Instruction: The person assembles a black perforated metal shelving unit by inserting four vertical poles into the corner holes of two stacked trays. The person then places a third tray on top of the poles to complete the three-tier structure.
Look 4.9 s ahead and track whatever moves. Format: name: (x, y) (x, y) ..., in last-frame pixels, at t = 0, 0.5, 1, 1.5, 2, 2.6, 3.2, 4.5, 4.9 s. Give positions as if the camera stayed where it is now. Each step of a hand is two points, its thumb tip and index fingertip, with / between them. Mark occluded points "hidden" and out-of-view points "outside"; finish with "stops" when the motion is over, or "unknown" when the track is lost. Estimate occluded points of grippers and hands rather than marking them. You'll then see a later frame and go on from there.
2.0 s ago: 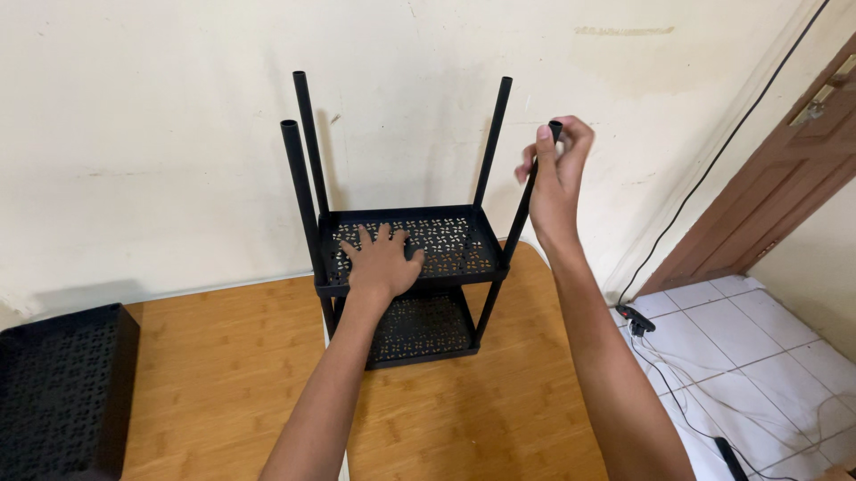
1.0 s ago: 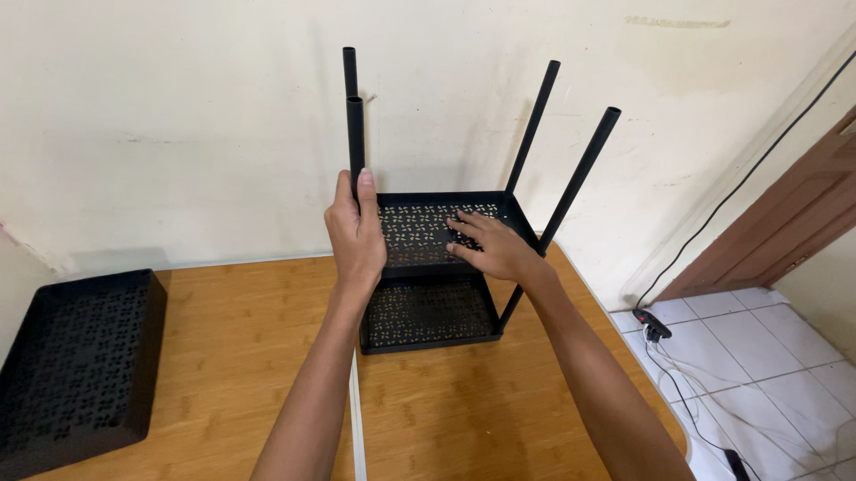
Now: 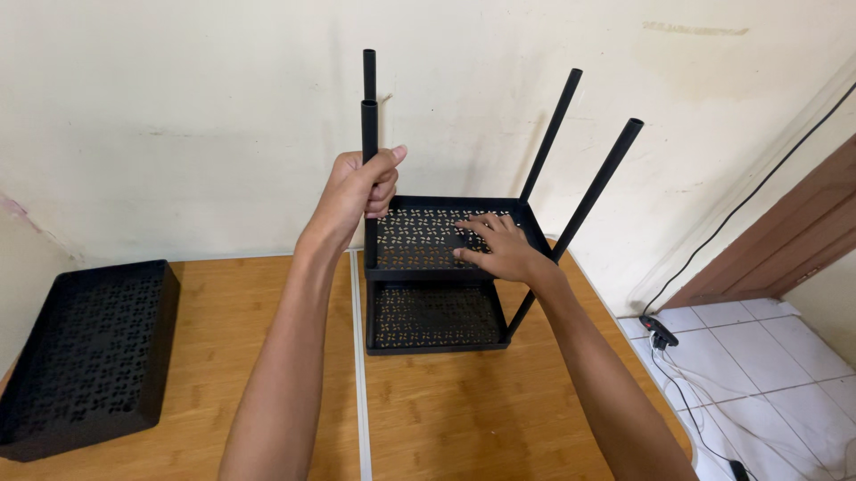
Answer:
left hand: (402, 144)/(375, 184) (399, 174)/(371, 215) (395, 202)/(377, 241) (370, 194)/(368, 234) (268, 186)/(277, 232) (57, 215)/(92, 257) (55, 246)/(54, 303) (41, 227)/(53, 278) (16, 219)/(52, 253)
right hand: (456, 255)/(460, 227) (460, 247)/(461, 226) (457, 251)/(461, 223) (558, 216)/(579, 195) (508, 185)/(490, 186) (359, 171)/(346, 189) (319, 175)/(336, 224) (319, 173)/(328, 210) (322, 173)/(319, 198)

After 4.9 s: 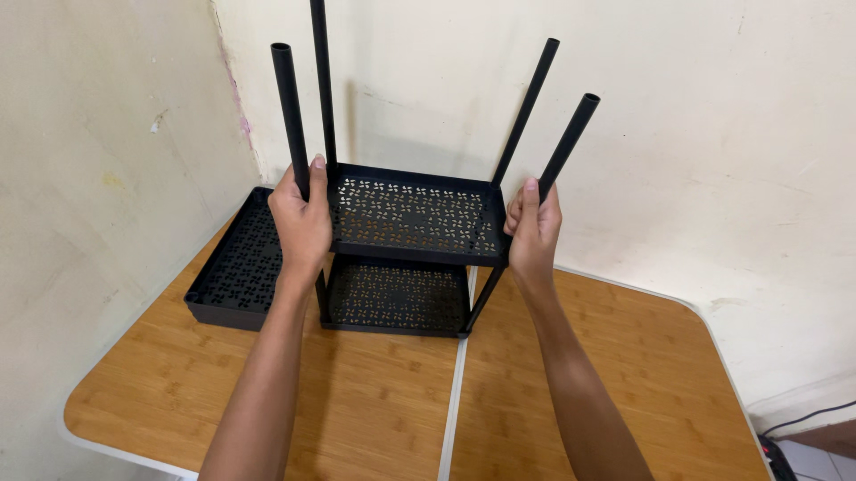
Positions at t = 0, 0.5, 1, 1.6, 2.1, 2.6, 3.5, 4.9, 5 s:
left hand: (319, 159)/(327, 189) (307, 153)/(317, 186) (314, 156)/(309, 195) (308, 155)/(311, 197) (311, 155)/(313, 197) (327, 160)/(332, 200) (350, 177)/(334, 215) (278, 207)/(280, 203) (245, 223)/(245, 216)
right hand: (532, 181)/(519, 202) (522, 180)/(502, 198) (509, 184)/(528, 219) (521, 178)/(509, 204) (519, 172)/(526, 213) (544, 172)/(543, 207) (558, 177)/(564, 220) (359, 271)/(347, 264) (307, 292)/(293, 278)

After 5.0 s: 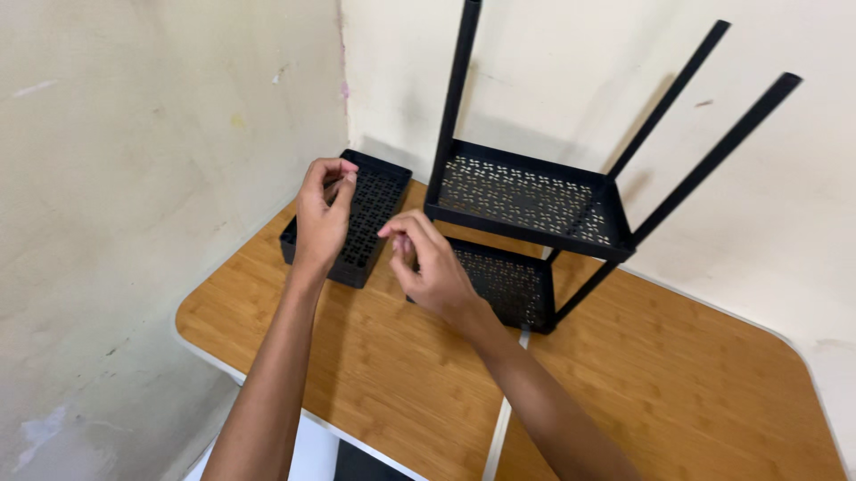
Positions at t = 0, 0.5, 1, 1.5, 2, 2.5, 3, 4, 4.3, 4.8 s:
black perforated tray: (353, 208) (327, 212) (323, 201) (286, 100) (400, 24) (584, 75) outside outside outside outside
left hand: (350, 174)/(351, 168) (291, 219)/(284, 203) (271, 228)/(276, 209) (220, 155)/(222, 128) (275, 77)/(279, 40) (401, 8)/outside outside outside outside outside
right hand: (397, 248)/(387, 232) (359, 241)/(382, 218) (361, 241)/(376, 210) (320, 158)/(340, 110) (537, 13)/outside (776, 38)/outside outside outside/(773, 6) outside (796, 9)/outside

